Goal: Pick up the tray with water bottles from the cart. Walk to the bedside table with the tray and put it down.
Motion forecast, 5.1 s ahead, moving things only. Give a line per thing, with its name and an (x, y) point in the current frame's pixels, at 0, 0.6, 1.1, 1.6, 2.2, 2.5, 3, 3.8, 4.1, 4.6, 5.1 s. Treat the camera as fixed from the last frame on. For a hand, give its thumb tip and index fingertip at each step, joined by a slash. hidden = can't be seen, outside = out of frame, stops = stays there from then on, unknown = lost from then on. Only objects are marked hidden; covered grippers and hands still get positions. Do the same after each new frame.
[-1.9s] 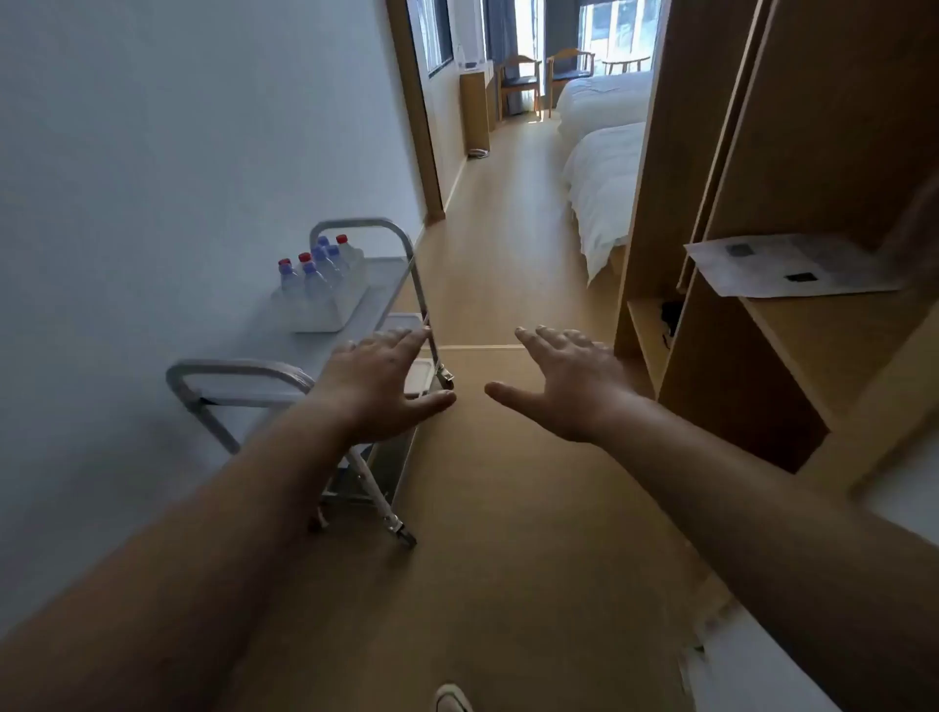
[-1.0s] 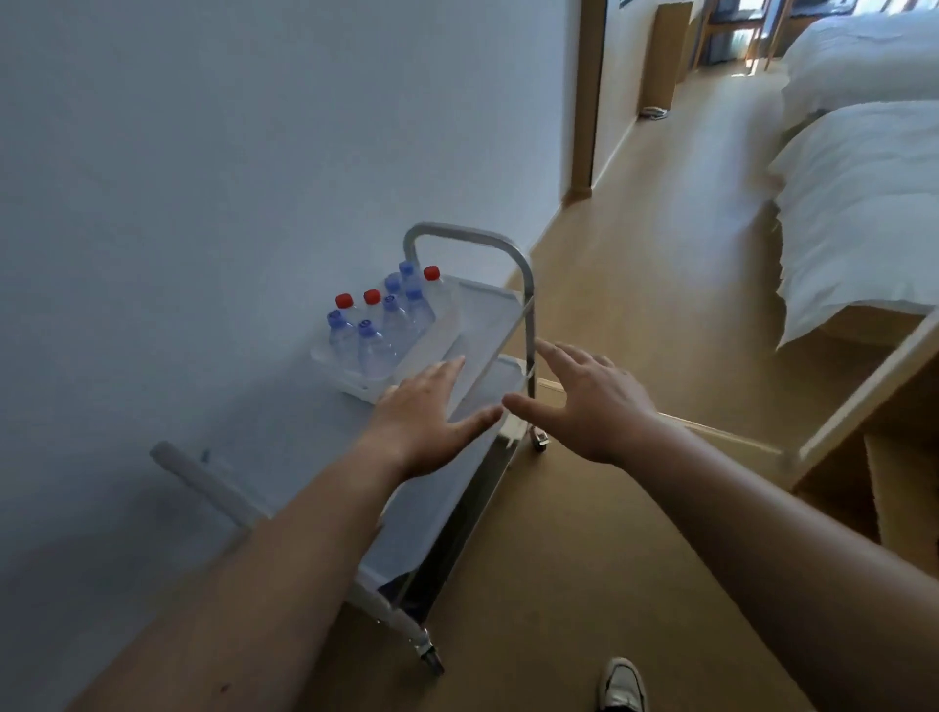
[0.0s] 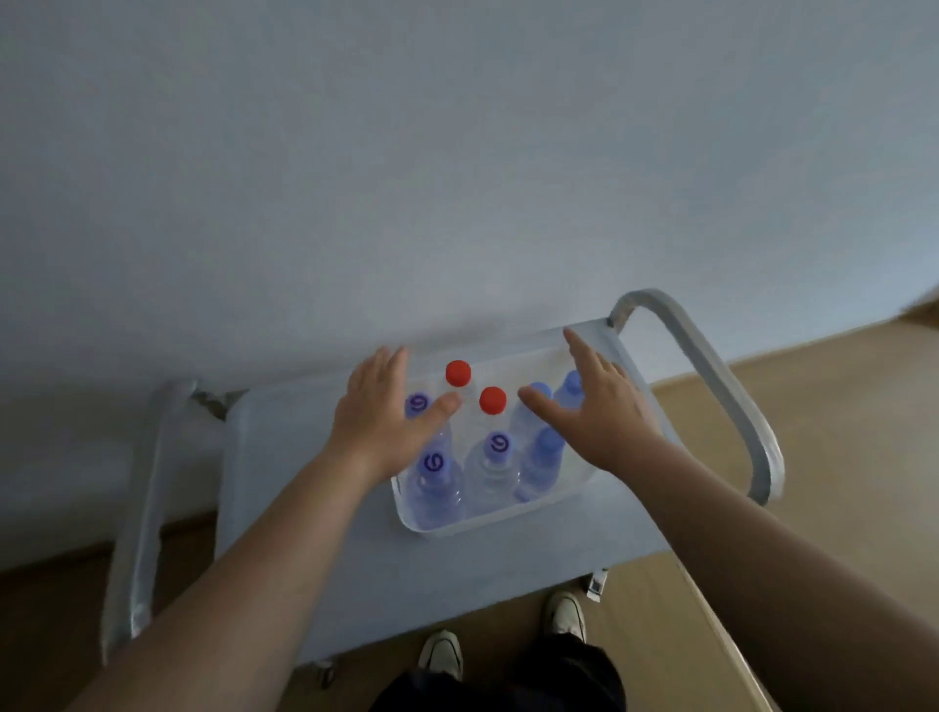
white plastic tray: (493, 448) (494, 444) (499, 449) (548, 468) (801, 625) outside outside outside outside outside outside
tall water bottle with purple swirl cap: (423, 421) (424, 431) (430, 433) (476, 434) (793, 551) outside outside outside outside outside outside
tall water bottle with purple swirl cap: (434, 487) (436, 488) (439, 492) (471, 502) (747, 617) outside outside outside outside outside outside
tall water bottle with purple swirl cap: (493, 467) (491, 467) (498, 472) (538, 496) (826, 667) outside outside outside outside outside outside
clear water bottle with red cap: (459, 389) (459, 389) (462, 392) (522, 397) (888, 548) outside outside outside outside outside outside
clear water bottle with red cap: (490, 414) (491, 415) (498, 420) (550, 438) (893, 617) outside outside outside outside outside outside
clear water bottle with red cap: (590, 441) (585, 451) (590, 458) (653, 506) outside outside outside outside outside outside outside
small water bottle with blue cap: (541, 461) (540, 461) (546, 463) (597, 502) outside outside outside outside outside outside outside
small water bottle with blue cap: (531, 411) (532, 413) (539, 417) (595, 448) outside outside outside outside outside outside outside
small water bottle with blue cap: (568, 393) (567, 404) (575, 407) (637, 447) outside outside outside outside outside outside outside
left hand: (453, 394)/(398, 347) (397, 385)/(435, 414) (413, 386)/(432, 423) (471, 391)/(486, 432) (858, 531)/(807, 552) outside outside outside outside outside outside
right hand: (521, 389)/(569, 330) (567, 351)/(573, 361) (588, 342)/(572, 360) (664, 381)/(639, 388) outside outside outside outside outside outside outside

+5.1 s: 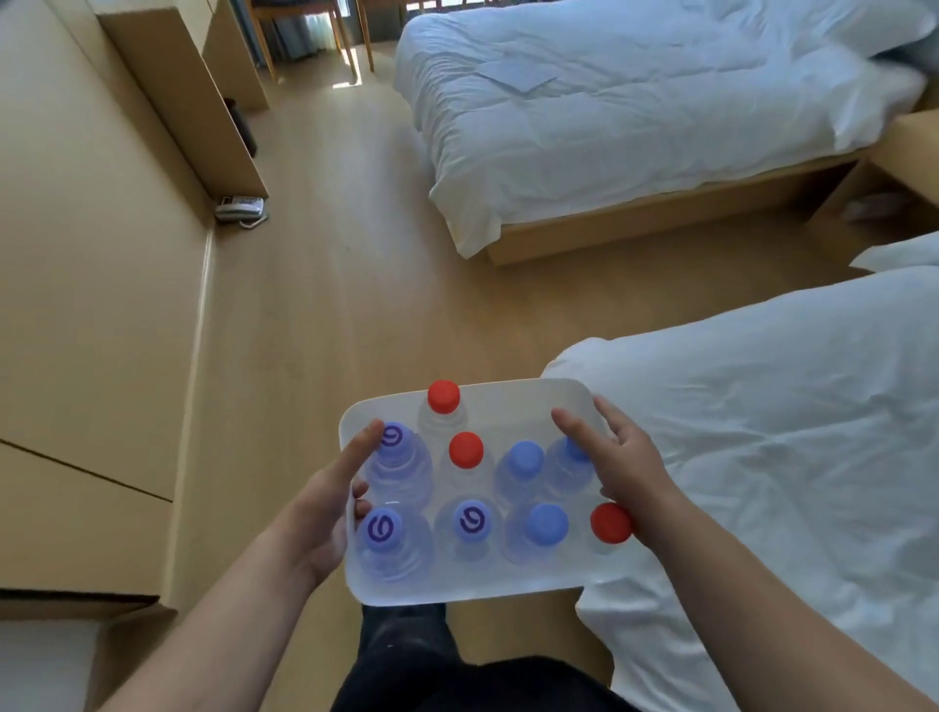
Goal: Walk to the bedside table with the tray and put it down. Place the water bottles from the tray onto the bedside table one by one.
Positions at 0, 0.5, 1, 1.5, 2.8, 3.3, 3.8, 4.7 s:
white plastic tray: (484, 492) (503, 270) (596, 175) (692, 149) (805, 184) (764, 232) (747, 242) (745, 242)
tall water bottle with purple swirl cap: (398, 462) (455, 203) (571, 105) (689, 83) (797, 142) (762, 200) (746, 216) (743, 215)
tall water bottle with purple swirl cap: (393, 540) (438, 222) (559, 112) (672, 83) (801, 140) (769, 200) (753, 217) (757, 212)
tall water bottle with purple swirl cap: (469, 529) (485, 273) (580, 168) (679, 138) (805, 176) (770, 227) (753, 241) (758, 231)
clear water bottle with red cap: (443, 411) (491, 183) (603, 97) (721, 77) (815, 140) (771, 198) (753, 212) (746, 214)
clear water bottle with red cap: (465, 461) (495, 198) (605, 103) (716, 82) (825, 139) (782, 198) (765, 214) (768, 206)
clear water bottle with red cap: (600, 524) (562, 255) (648, 152) (735, 134) (860, 165) (809, 218) (791, 231) (789, 228)
small water bottle with blue cap: (537, 530) (525, 264) (615, 161) (708, 137) (833, 173) (789, 225) (772, 237) (770, 235)
small water bottle with blue cap: (522, 470) (529, 233) (623, 139) (725, 119) (835, 159) (788, 213) (770, 226) (768, 224)
small water bottle with blue cap: (569, 462) (565, 241) (650, 152) (745, 135) (854, 164) (800, 216) (781, 228) (779, 224)
left hand: (391, 431)/(412, 448) (457, 177)/(468, 226) (581, 77)/(572, 129) (699, 66)/(695, 98) (801, 132)/(791, 154) (770, 188)/(759, 208) (750, 208)/(741, 222) (745, 217)/(739, 213)
right hand: (559, 412)/(577, 384) (567, 194)/(577, 190) (664, 106)/(664, 115) (772, 79)/(782, 121) (866, 137)/(868, 153) (806, 197)/(805, 210) (787, 208)/(786, 218) (758, 215)/(763, 214)

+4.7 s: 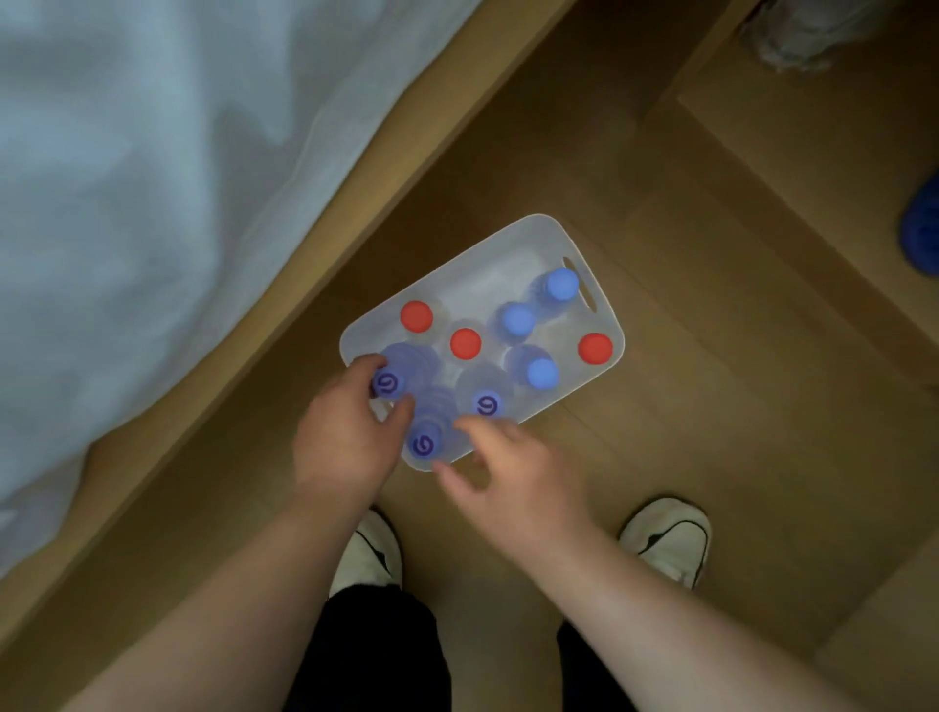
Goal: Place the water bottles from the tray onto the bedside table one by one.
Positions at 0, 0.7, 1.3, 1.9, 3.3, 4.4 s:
tall water bottle with purple swirl cap: (402, 371) (383, 406) hidden hidden hidden hidden
tall water bottle with purple swirl cap: (431, 426) (445, 481) hidden hidden hidden hidden
left hand: (410, 392)/(387, 363) (392, 461)/(388, 417) unknown
right hand: (438, 459)/(459, 422) (430, 526)/(442, 496) unknown

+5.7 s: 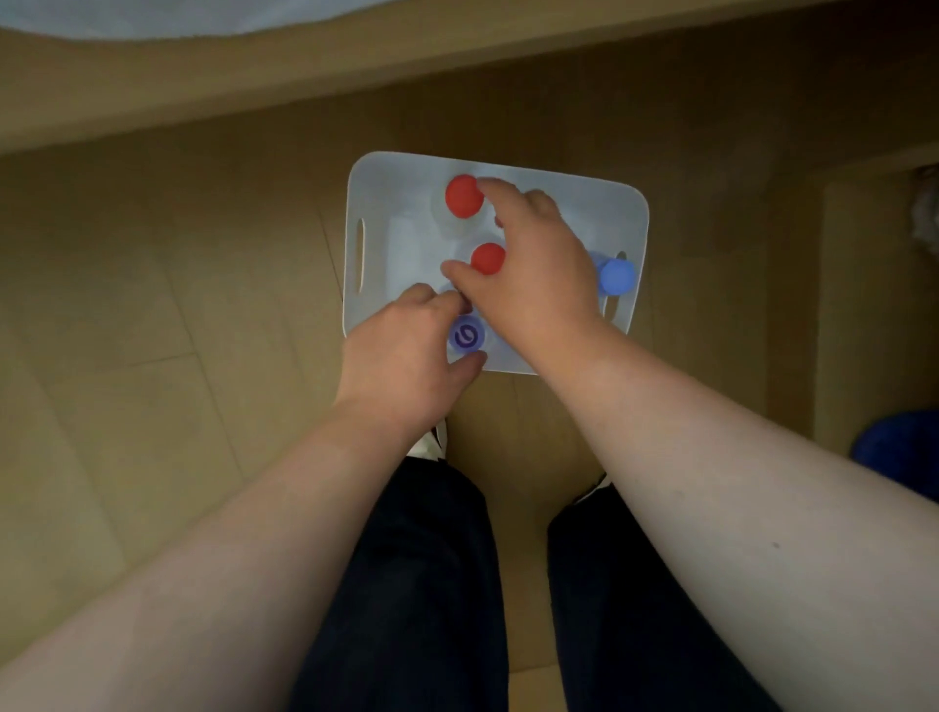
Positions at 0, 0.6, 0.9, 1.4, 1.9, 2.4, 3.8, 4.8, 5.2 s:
tall water bottle with purple swirl cap: (465, 330) (434, 319) (416, 311) (451, 311) hidden hidden hidden hidden hidden
clear water bottle with red cap: (464, 206) (459, 222) (459, 234) hidden hidden hidden hidden hidden hidden
clear water bottle with red cap: (486, 261) (502, 268) (512, 272) outside hidden hidden hidden hidden hidden
left hand: (483, 347)/(466, 312) (446, 343)/(436, 316) (423, 342)/(412, 311) unknown
right hand: (445, 256)/(478, 176) (450, 222)/(466, 185) (460, 255)/(474, 212) unknown

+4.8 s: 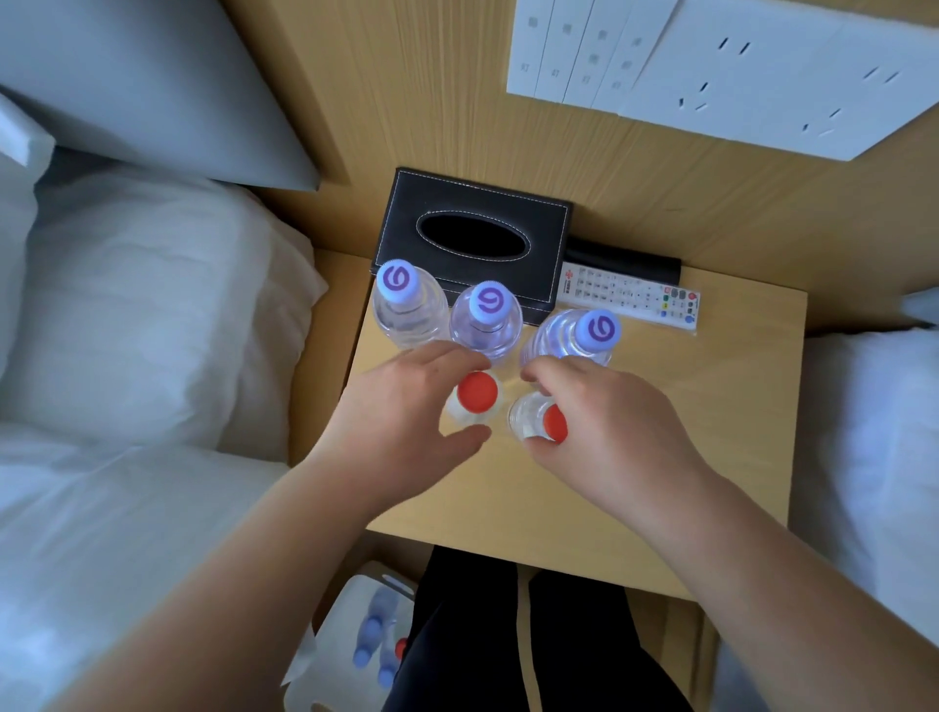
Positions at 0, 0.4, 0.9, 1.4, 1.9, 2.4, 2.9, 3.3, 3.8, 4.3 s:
left hand: (486, 431)/(490, 367) (486, 414)/(483, 376) (498, 413)/(493, 365) (503, 331)/(486, 267) (499, 322)/(489, 275) (525, 385)/(465, 301) (494, 585)/(426, 494) outside/(311, 710) outside (389, 669)/(364, 670)
right hand: (533, 434)/(525, 385) (530, 429)/(545, 395) (518, 437)/(550, 387) (567, 346)/(585, 312) (565, 330)/(582, 300) (566, 336)/(580, 313) (545, 533)/(556, 487) outside/(390, 649) outside/(356, 688) (364, 669)/(344, 635)

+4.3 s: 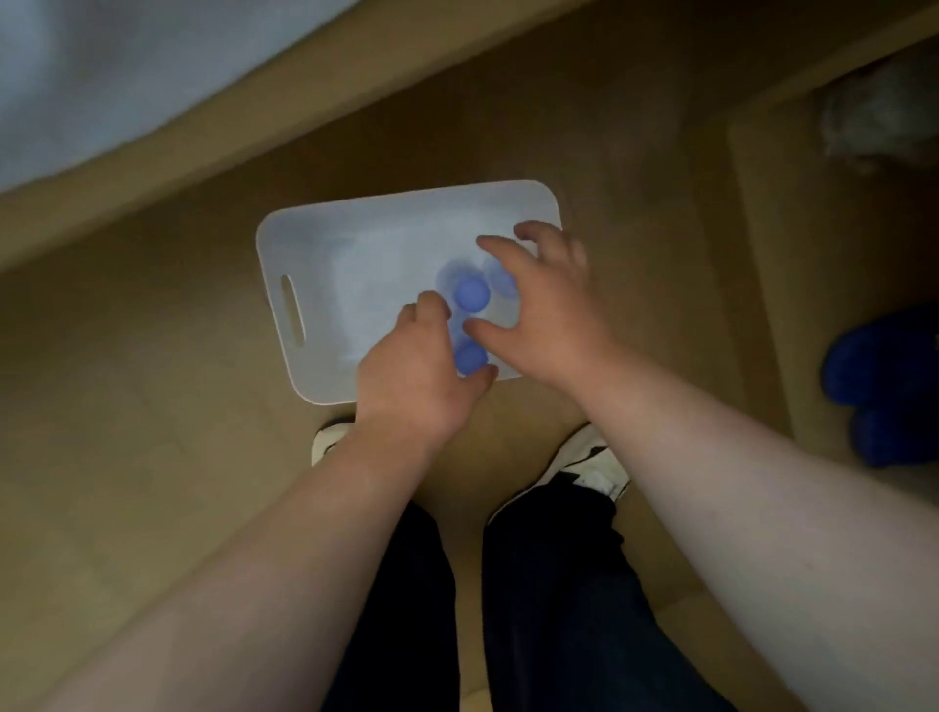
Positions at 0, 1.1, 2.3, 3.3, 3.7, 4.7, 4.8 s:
small water bottle with blue cap: (467, 348) (518, 334) hidden hidden hidden hidden hidden
small water bottle with blue cap: (465, 288) (568, 254) hidden hidden hidden hidden hidden
small water bottle with blue cap: (505, 280) (640, 290) hidden hidden hidden hidden hidden
left hand: (496, 357)/(446, 317) (557, 372)/(520, 325) unknown
right hand: (469, 315)/(483, 237) (592, 299)/(604, 246) unknown

